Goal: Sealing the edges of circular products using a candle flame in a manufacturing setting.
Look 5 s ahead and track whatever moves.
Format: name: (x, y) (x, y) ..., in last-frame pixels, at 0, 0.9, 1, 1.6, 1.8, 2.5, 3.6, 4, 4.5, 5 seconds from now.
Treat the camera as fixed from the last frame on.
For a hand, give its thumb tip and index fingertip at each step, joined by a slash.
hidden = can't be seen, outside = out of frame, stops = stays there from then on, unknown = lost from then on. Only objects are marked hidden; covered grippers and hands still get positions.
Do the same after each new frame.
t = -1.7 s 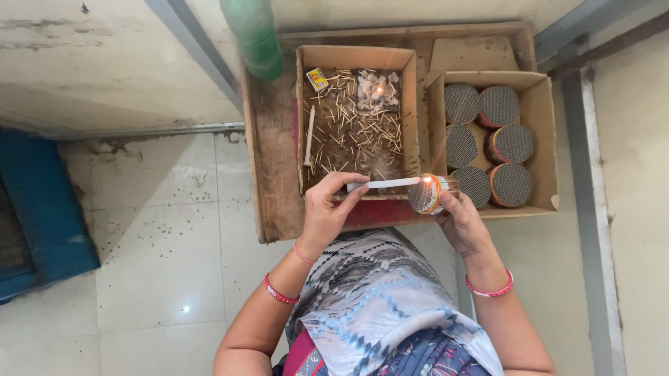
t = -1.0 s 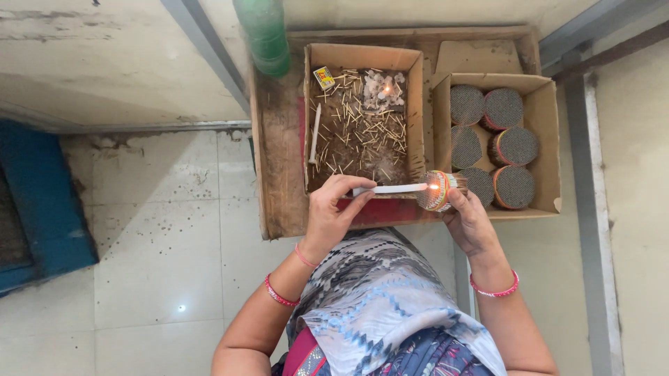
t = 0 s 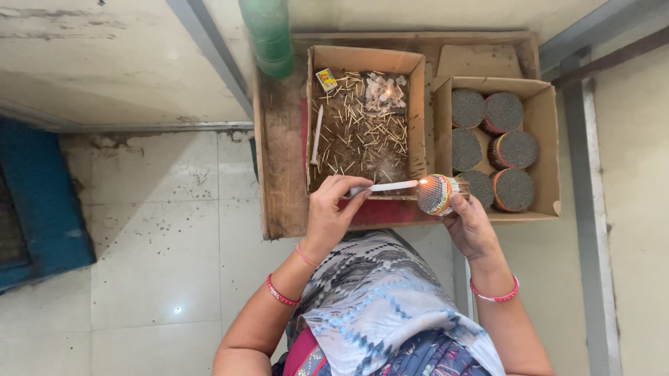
lit white candle: (385, 187) (395, 203) (390, 198) (386, 187) (391, 192) (384, 189) (398, 198) (387, 186) (387, 193) (375, 176)
left hand: (367, 192)/(368, 183) (376, 209)/(378, 197) (372, 204)/(374, 193) (368, 192)/(370, 182) (375, 199)/(375, 186) (368, 195)/(370, 185) (378, 205)/(380, 193) (370, 192)/(372, 182) (370, 199)/(372, 187) (355, 181)/(356, 173)
right hand: (458, 195)/(439, 183) (466, 191)/(446, 182) (468, 192)/(445, 183) (467, 195)/(440, 186) (467, 192)/(441, 184) (473, 190)/(444, 181) (462, 192)/(440, 186) (457, 197)/(435, 186) (464, 191)/(442, 184) (468, 197)/(442, 186)

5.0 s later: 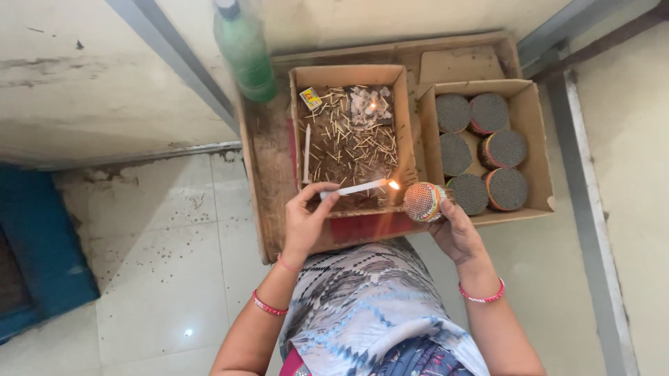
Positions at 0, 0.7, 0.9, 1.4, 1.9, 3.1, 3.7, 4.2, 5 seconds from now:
lit white candle: (354, 189) (311, 175) (317, 180) (316, 200) (319, 187) (359, 159) (354, 196) (350, 192) (346, 193)
small round banded stick bundle: (426, 202) (526, 135) (528, 106) (475, 42) (459, 60) (428, 66) stops
large round banded stick bundle: (452, 113) (452, 113) (452, 113) (452, 113) (452, 113) (386, 197) (406, 198) (413, 194) (414, 191)
left hand: (335, 196)/(337, 188) (302, 197)/(302, 191) (310, 201)/(309, 196) (315, 224)/(312, 219) (318, 210)/(315, 205) (343, 182)/(344, 175) (336, 205)/(336, 197) (333, 205)/(331, 195) (331, 204)/(328, 195)
right hand: (448, 201)/(425, 193) (534, 128)/(534, 122) (527, 101)/(538, 91) (481, 31)/(473, 33) (463, 60)/(473, 49) (406, 182)/(383, 173) (417, 199)/(399, 189) (423, 192)/(405, 188) (423, 186)/(406, 182)

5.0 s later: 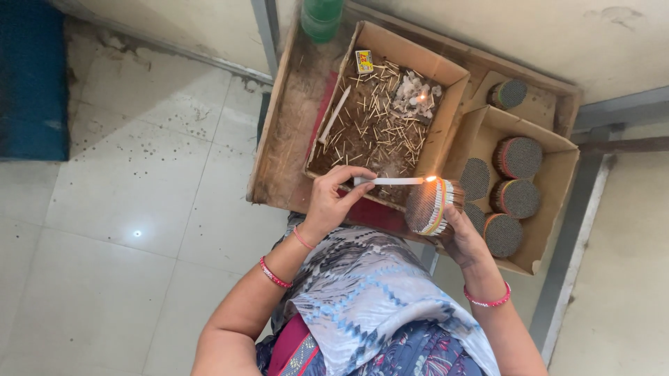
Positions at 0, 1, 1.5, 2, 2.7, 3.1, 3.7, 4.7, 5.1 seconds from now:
large round banded stick bundle: (434, 207) (438, 202) (438, 204) (437, 204) (443, 200) (446, 199) (448, 199) stops
left hand: (371, 186)/(371, 176) (368, 190)/(370, 180) (368, 186)/(370, 176) (368, 183)/(369, 173) (368, 185)/(369, 175) (364, 181)/(367, 171) (360, 176)/(362, 168) (365, 183)/(370, 174) (363, 181)/(366, 172)
right hand: (452, 206)/(430, 196) (457, 202)/(434, 195) (459, 204)/(434, 194) (458, 206)/(434, 194) (462, 201)/(439, 188) (466, 200)/(442, 187) (474, 204)/(450, 186) (473, 198)/(452, 181) (474, 202)/(453, 180)

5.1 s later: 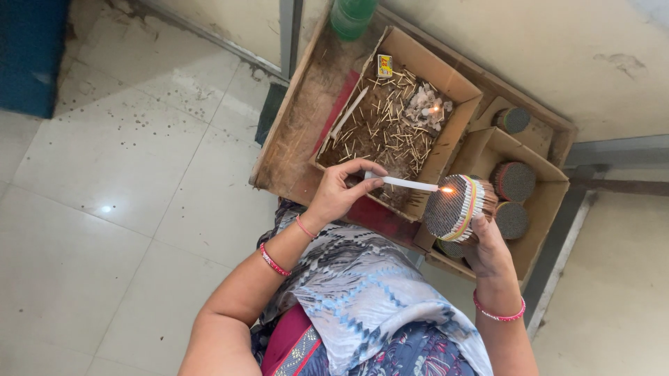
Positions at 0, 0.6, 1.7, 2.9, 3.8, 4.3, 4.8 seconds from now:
lit white candle: (402, 183) (399, 178) (409, 192) (398, 179) (407, 187) (411, 194) (404, 189)

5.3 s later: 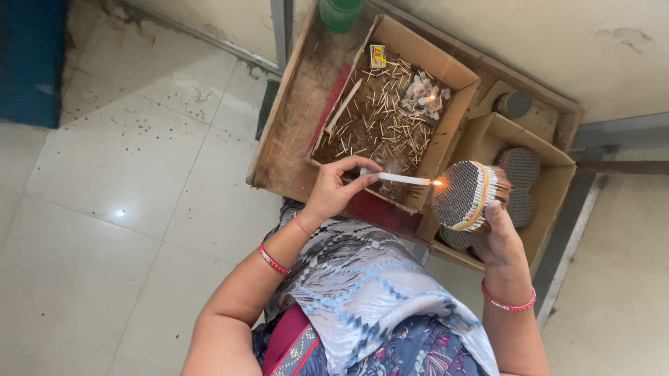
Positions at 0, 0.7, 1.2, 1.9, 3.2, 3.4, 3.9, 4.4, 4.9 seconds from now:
lit white candle: (396, 178) (400, 177) (410, 190) (409, 194) (410, 195) (410, 195) (408, 196) (409, 199) (404, 192)
left hand: (374, 179)/(378, 171) (377, 179)/(381, 170) (384, 190)/(389, 181) (384, 195)/(389, 185) (385, 196)/(390, 185) (386, 195)/(391, 185) (383, 196)/(389, 187) (384, 200)/(389, 190) (381, 192)/(386, 185)

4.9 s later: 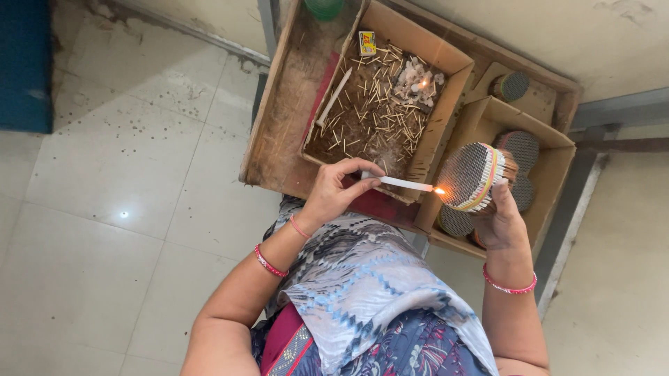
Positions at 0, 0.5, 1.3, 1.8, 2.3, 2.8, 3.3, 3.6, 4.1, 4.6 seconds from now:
right hand: (506, 184)/(482, 162) (507, 188)/(481, 163) (495, 188)/(470, 167) (497, 182)/(472, 166) (499, 182)/(476, 164) (507, 181)/(482, 161) (508, 180)/(486, 161) (505, 184)/(482, 162) (495, 182)/(469, 166) (491, 185)/(467, 169)

